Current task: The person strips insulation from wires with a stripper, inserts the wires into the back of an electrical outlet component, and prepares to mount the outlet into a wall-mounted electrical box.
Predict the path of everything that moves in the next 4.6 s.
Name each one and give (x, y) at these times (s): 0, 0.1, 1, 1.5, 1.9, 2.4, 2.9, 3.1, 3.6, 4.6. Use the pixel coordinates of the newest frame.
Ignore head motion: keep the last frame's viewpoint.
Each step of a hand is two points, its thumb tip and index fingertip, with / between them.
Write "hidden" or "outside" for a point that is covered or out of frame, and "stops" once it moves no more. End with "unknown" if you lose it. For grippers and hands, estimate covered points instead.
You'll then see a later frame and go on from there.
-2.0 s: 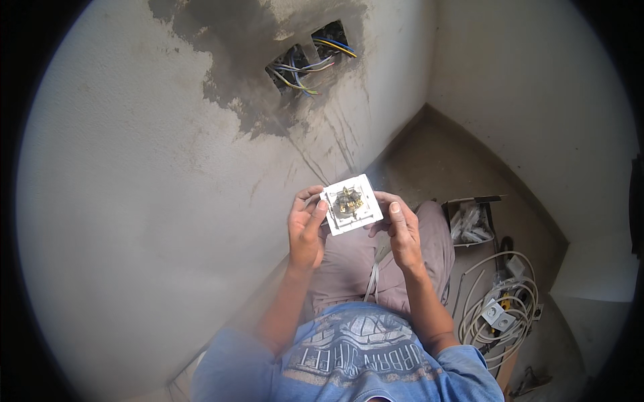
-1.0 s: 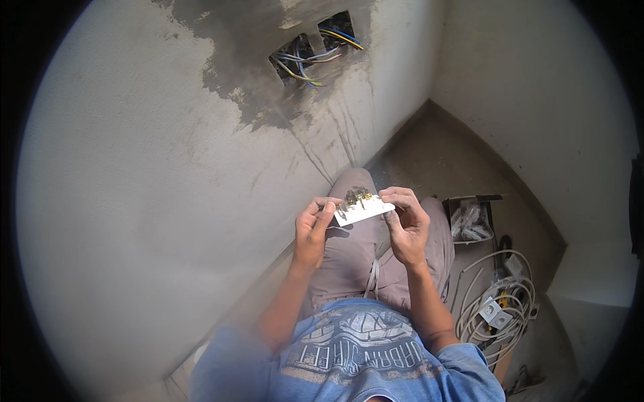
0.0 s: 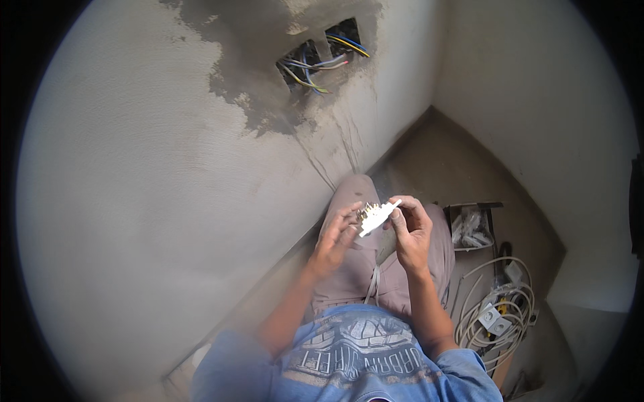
white electrical outlet: (377, 217) (371, 222) (319, 161) (324, 154) (320, 190) (326, 180) (325, 184) (323, 191) (321, 184) (323, 157)
bunch of grey, blue and yellow-green wires: (308, 72) (308, 72) (308, 72) (308, 72) (315, 73) (294, 70) (306, 74) (302, 75) (300, 74) (288, 85)
left hand: (354, 227)/(358, 206) (349, 228)/(364, 203) (287, 155)/(328, 138) (305, 146)/(342, 137) (291, 183)/(333, 170) (289, 177)/(336, 161) (293, 181)/(333, 170) (292, 186)/(330, 176) (288, 178)/(336, 167) (322, 171)/(318, 136)

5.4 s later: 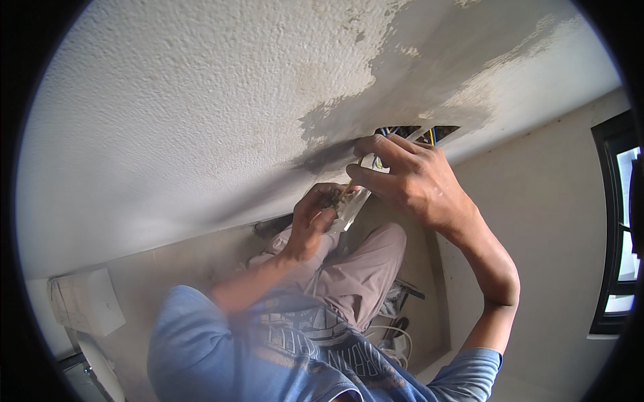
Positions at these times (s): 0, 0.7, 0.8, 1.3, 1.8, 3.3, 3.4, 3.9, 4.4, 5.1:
white electrical outlet: (348, 206) (341, 202) (342, 202) (348, 205) (342, 204) (333, 255) (344, 274) (338, 291) stops
bunch of grey, blue and yellow-green wires: (370, 159) (369, 162) (369, 161) (371, 162) (368, 165) (388, 148) stops
metal wire stripper pliers: hidden hidden hidden hidden hidden hidden (350, 349) (323, 332) (322, 333) (328, 334)
left hand: (328, 206)/(339, 187) (334, 208)/(337, 188) (333, 210)/(338, 189) (328, 207)/(340, 194) (332, 207)/(338, 191) (337, 263)/(340, 246) (345, 284)/(353, 267) (331, 295)/(352, 290) (304, 243)/(295, 243) (309, 120)/(329, 121)
right hand: (378, 184)/(361, 170) (375, 185)/(357, 171) (374, 184)/(355, 171) (379, 186)/(359, 175) (378, 189)/(356, 177) (356, 273)/(355, 273) (360, 296)/(354, 299) (312, 342)/(317, 344) (312, 336)/(323, 337) (316, 340)/(322, 340)

